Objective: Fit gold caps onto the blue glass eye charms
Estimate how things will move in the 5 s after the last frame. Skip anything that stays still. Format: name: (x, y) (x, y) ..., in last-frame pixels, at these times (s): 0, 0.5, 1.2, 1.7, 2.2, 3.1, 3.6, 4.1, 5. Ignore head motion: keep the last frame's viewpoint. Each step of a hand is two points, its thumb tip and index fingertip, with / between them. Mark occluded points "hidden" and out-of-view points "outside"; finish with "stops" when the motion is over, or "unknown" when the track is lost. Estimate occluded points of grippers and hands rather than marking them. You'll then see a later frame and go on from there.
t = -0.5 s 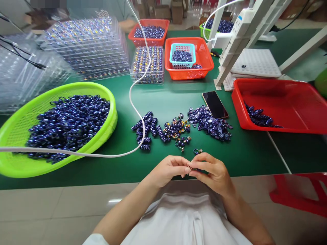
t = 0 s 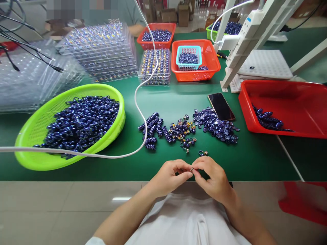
blue ring charm with gold cap: (192, 169) (193, 165) (193, 166) (189, 167) (190, 169) (192, 163) (193, 162) (190, 159) (196, 160)
blue domed eye shell: hidden hidden (162, 148) (185, 156) (188, 154) (191, 163) (192, 162) (190, 160) (195, 160)
stack of nested blue shells: (168, 135) (167, 133) (164, 140) (168, 142) stops
left hand: (192, 174)/(195, 173) (169, 143)/(171, 143) (160, 149)/(165, 146) (185, 157)/(185, 147) (191, 158)/(192, 149) (193, 166)/(197, 160) (195, 165)/(199, 159) (192, 157)/(191, 155) (197, 163)/(197, 158)
right hand: (197, 170)/(194, 170) (198, 167)/(195, 168) (197, 167)/(195, 169) (194, 169)/(192, 169) (195, 172)/(192, 172) (195, 162)/(195, 166) (195, 160)/(199, 164) (199, 166)/(198, 161) (198, 160)/(200, 163)

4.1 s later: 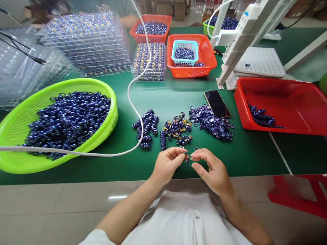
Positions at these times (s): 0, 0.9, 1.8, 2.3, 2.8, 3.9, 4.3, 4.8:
blue ring charm with gold cap: (186, 157) (192, 158) (192, 163) (194, 163) (194, 163) (198, 166) (192, 161) (191, 159)
blue domed eye shell: (186, 158) (191, 158) (191, 165) (194, 165) (193, 165) (197, 169) (192, 163) (191, 162)
left hand: (188, 155)/(187, 153) (193, 161)/(193, 156) (194, 158)/(194, 157) (193, 162)/(196, 158) (191, 162)/(196, 158) (195, 164)/(198, 163) (189, 160)/(192, 158) (189, 158)/(190, 156)
right hand: (195, 163)/(194, 159) (194, 158)/(196, 160) (199, 167)/(194, 167) (200, 163)/(196, 161) (199, 162)/(195, 160) (212, 155)/(209, 155) (225, 145)/(222, 131) (218, 156)/(215, 153)

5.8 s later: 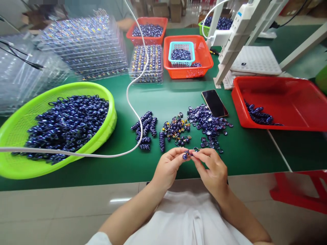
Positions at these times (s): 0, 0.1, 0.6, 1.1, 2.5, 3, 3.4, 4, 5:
blue ring charm with gold cap: (186, 155) (186, 155) (187, 158) (191, 159) (190, 167) (189, 168) (187, 169) (178, 167) (166, 163)
blue domed eye shell: (185, 157) (185, 156) (187, 160) (192, 161) (188, 170) hidden hidden hidden (166, 166)
blue glossy disc: (191, 154) (193, 155) (190, 155) (190, 155) (192, 162) (190, 167) (188, 169) (178, 167) (167, 159)
left hand: (188, 155)/(188, 151) (187, 155)/(187, 151) (188, 156)/(188, 152) (188, 161)/(192, 155) (190, 162)/(190, 164) (199, 178)/(199, 162) (194, 178)/(195, 166) (184, 176)/(184, 161) (167, 161)/(168, 163)
right hand: (196, 159)/(193, 155) (196, 159)/(194, 157) (192, 159)/(191, 155) (192, 157)/(190, 155) (193, 165)/(189, 159) (192, 172)/(189, 170) (189, 174)/(186, 173) (179, 171)/(177, 170) (196, 155)/(192, 148)

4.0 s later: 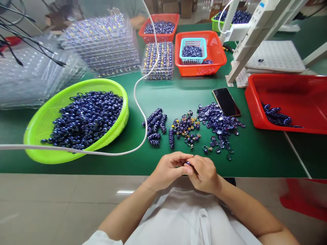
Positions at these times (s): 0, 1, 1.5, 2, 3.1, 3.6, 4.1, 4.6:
blue ring charm with gold cap: (188, 164) (177, 159) (90, 125) hidden hidden hidden hidden hidden
blue ring charm with gold cap: (207, 149) (205, 149) (204, 151) (203, 151) (196, 163) stops
blue domed eye shell: hidden (177, 162) (90, 125) hidden hidden hidden hidden hidden
blue glossy disc: (189, 163) (178, 155) (90, 124) hidden hidden hidden hidden hidden
left hand: (195, 172)/(195, 158) (178, 157)/(178, 159) (96, 125)/(99, 127) unknown
right hand: (189, 167)/(187, 167) (206, 153)/(202, 146) (204, 151)/(199, 146) (207, 152)/(203, 147) (202, 163)/(196, 161) (201, 165)/(200, 167) stops

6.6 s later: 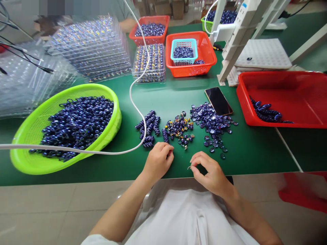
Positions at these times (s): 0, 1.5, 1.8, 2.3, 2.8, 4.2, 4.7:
blue ring charm with gold cap: (190, 167) (192, 162) (190, 165) (197, 159) (193, 159) stops
blue domed eye shell: (171, 151) (188, 151) (190, 149) (196, 159) (192, 160) (193, 158) (192, 157)
left hand: (171, 150)/(174, 151) (190, 153)/(187, 151) (191, 153)/(191, 148) (195, 162)/(198, 156) (193, 162)/(195, 157) (192, 161)/(198, 155) (191, 160)/(194, 155)
right hand: (195, 167)/(194, 169) (196, 162)/(195, 164) (196, 167)/(192, 168) (203, 156)/(202, 159) (202, 158)/(201, 161) (197, 157)/(199, 162) (195, 156)/(198, 158)

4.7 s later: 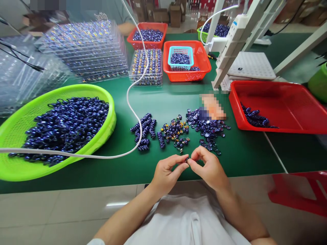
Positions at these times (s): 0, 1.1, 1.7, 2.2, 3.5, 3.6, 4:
blue ring charm with gold cap: (188, 160) (190, 160) (190, 165) (190, 169) (189, 166) stops
blue domed eye shell: (187, 160) (189, 159) (190, 167) (190, 175) (189, 168) stops
right hand: (190, 159)/(193, 161) (194, 162)/(193, 163) (192, 164)/(194, 165) (196, 172)/(188, 170) (194, 166)/(191, 163) stops

